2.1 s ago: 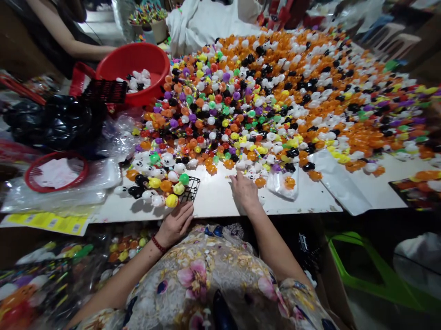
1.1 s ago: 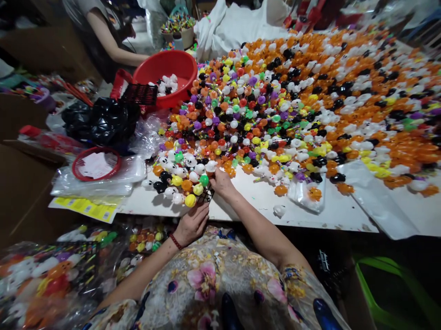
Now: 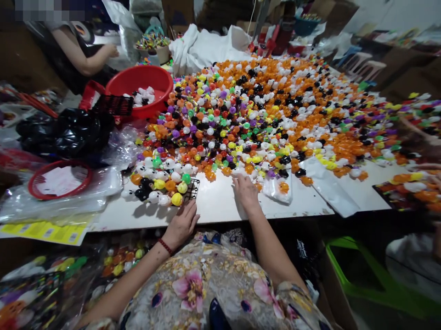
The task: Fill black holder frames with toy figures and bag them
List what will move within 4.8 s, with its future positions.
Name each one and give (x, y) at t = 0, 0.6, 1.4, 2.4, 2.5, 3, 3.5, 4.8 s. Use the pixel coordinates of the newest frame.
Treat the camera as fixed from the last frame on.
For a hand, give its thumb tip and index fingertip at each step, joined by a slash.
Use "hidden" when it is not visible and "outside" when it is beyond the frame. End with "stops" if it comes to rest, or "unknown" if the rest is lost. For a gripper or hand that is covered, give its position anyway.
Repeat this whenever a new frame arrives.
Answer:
orange pumpkin toy: hidden (229, 171) (197, 195) (191, 198) (191, 198) (192, 197) stops
white skull toy: hidden hidden hidden hidden (253, 159) (210, 176) (211, 187) (198, 184)
left hand: (197, 215)/(200, 203) (191, 216)/(194, 203) (191, 216)/(195, 205) (190, 217)/(195, 203) (190, 217)/(195, 203) (190, 216)/(195, 202) (189, 202)/(190, 180) (193, 193)/(196, 186)
right hand: (233, 180)/(234, 177) (227, 184)/(227, 182) (193, 201)/(193, 203) (245, 170)/(246, 171) (246, 169)/(245, 170) (211, 186)/(209, 187) (207, 203)/(201, 203) (196, 193)/(192, 190)

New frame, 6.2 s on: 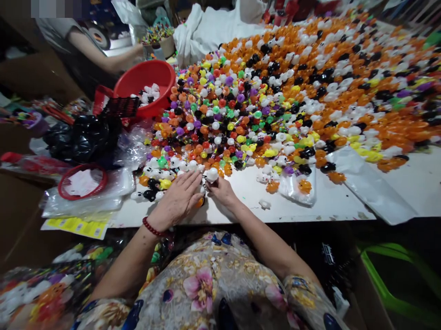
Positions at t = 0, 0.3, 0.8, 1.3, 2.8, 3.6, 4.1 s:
black holder frame with toy figures: (171, 182) (170, 182) (170, 182) (170, 179) (171, 179) (170, 194) (169, 196)
orange pumpkin toy: (200, 201) (199, 201) (199, 201) hidden hidden (180, 224) (166, 232)
white skull toy: hidden hidden hidden hidden hidden (189, 213) (178, 221)
white skull toy: (212, 174) (203, 174) (202, 177) hidden hidden (195, 202) (186, 210)
yellow toy figure: hidden hidden hidden (239, 154) (206, 170) (200, 192) (196, 200)
left hand: (199, 193)/(204, 176) (198, 194)/(203, 176) (201, 192)/(204, 173) (206, 191)/(209, 175) (204, 191)/(208, 174) (125, 220)/(128, 204) (117, 201)/(132, 183)
right hand: (206, 183)/(206, 182) (202, 183)/(201, 182) (204, 185)/(199, 181) (228, 163)/(229, 162) (206, 174)/(203, 175) (205, 198)/(203, 200) (190, 180)/(191, 169)

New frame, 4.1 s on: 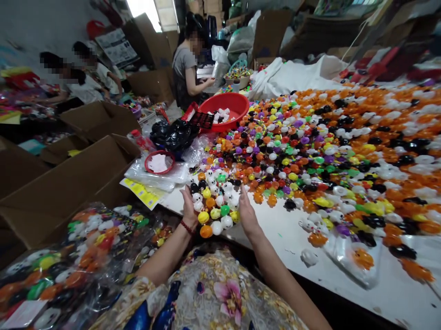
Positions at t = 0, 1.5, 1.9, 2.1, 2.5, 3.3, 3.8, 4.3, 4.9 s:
clear plastic bag: (353, 257) (353, 257) (353, 257) (353, 257) (353, 257) (353, 257) (370, 255) (419, 269) (367, 266)
right hand: (240, 196)/(238, 187) (313, 229)/(310, 220) (366, 247)/(381, 243) (352, 225)/(364, 223) (296, 196)/(311, 185) (367, 255)/(374, 260) (405, 261)/(400, 266) outside (339, 267)/(325, 267)

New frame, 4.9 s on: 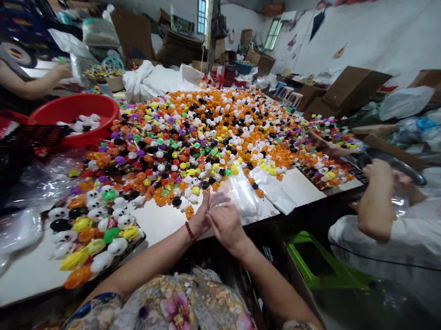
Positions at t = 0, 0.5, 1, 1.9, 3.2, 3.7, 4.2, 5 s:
black holder frame with toy figures: (95, 231) (95, 231) (95, 231) (95, 231) (95, 231) (95, 231) (95, 231) (110, 221)
white toy figure: (126, 221) (126, 221) (126, 221) (126, 221) (126, 221) (126, 221) (126, 221) (135, 212)
orange pumpkin toy: (79, 276) (79, 276) (79, 276) (79, 276) (79, 276) (79, 276) (79, 276) (99, 261)
white skull toy: (102, 261) (102, 261) (102, 261) (102, 261) (102, 261) (102, 261) (102, 261) (115, 248)
white skull toy: (117, 246) (117, 246) (117, 246) (117, 246) (117, 246) (117, 246) (117, 246) (129, 235)
yellow toy figure: (130, 233) (130, 233) (130, 233) (130, 233) (130, 233) (130, 233) (130, 233) (138, 223)
clear plastic bag: (222, 202) (215, 207) (220, 228) (225, 243) (187, 241) (142, 176) (64, 155) (75, 177)
left hand: (214, 193)/(223, 198) (199, 194)/(201, 200) (209, 202)/(207, 212) (211, 212)/(205, 214) (171, 218)/(171, 222) (62, 181)/(71, 186) (28, 186)/(16, 193) (82, 224)/(89, 225)
right hand: (211, 213)/(208, 219) (222, 223)/(227, 210) (238, 215)/(232, 214) (234, 212)/(236, 222) (190, 242)/(195, 248) unknown

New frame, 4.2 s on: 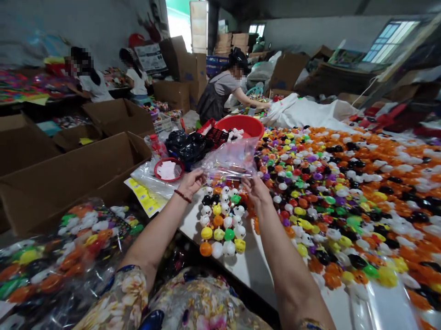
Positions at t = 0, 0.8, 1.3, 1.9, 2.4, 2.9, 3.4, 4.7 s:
black holder frame with toy figures: (222, 220) (224, 220) (223, 224) (221, 228) (218, 233) stops
white toy figure: (239, 231) (243, 228) (241, 234) (239, 242) (239, 253) (237, 258) (236, 254) (236, 254)
orange pumpkin toy: (205, 248) (209, 246) (203, 254) (200, 256) (197, 260) (195, 263) (185, 261) hidden
white skull toy: (217, 249) (220, 247) (214, 254) (212, 257) (210, 262) (208, 265) (207, 262) (207, 262)
white skull toy: (229, 248) (232, 246) (227, 253) (224, 260) (223, 268) (221, 273) (219, 269) (219, 269)
yellow toy figure: (240, 245) (242, 242) (239, 250) (237, 256) (236, 267) (234, 273) (233, 269) (233, 269)
clear plastic bag: (231, 160) (225, 174) (225, 177) (223, 177) (226, 176) (224, 179) (220, 178) (226, 189)
left hand: (206, 169)/(202, 170) (205, 204)/(207, 207) (203, 203)/(207, 204) (206, 199)/(205, 199) unknown

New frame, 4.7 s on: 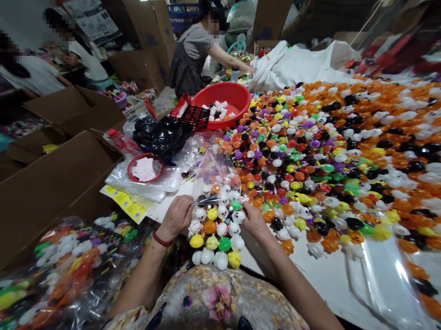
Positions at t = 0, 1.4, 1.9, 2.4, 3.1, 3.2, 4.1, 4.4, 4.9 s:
black holder frame with toy figures: (216, 227) (223, 223) (222, 222) stops
white toy figure: (237, 243) (244, 242) (241, 244) (241, 244) (243, 235) stops
white skull toy: (207, 257) (212, 255) (207, 253) (208, 251) (213, 245) stops
white skull toy: (220, 260) (226, 260) (222, 259) (222, 259) (227, 251) stops
yellow toy figure: (234, 259) (240, 259) (236, 259) (236, 258) (240, 249) stops
clear plastic bag: (215, 179) (214, 172) (214, 172) (214, 170) (217, 170) (218, 169) (222, 177) (223, 181) (225, 196)
left hand: (192, 204)/(195, 206) (204, 205)/(204, 204) (205, 200)/(204, 200) (208, 204)/(203, 201) (198, 201)/(198, 199) (198, 197)/(197, 195) (201, 197)/(202, 200) (197, 205)/(196, 211) (194, 231)/(193, 239)

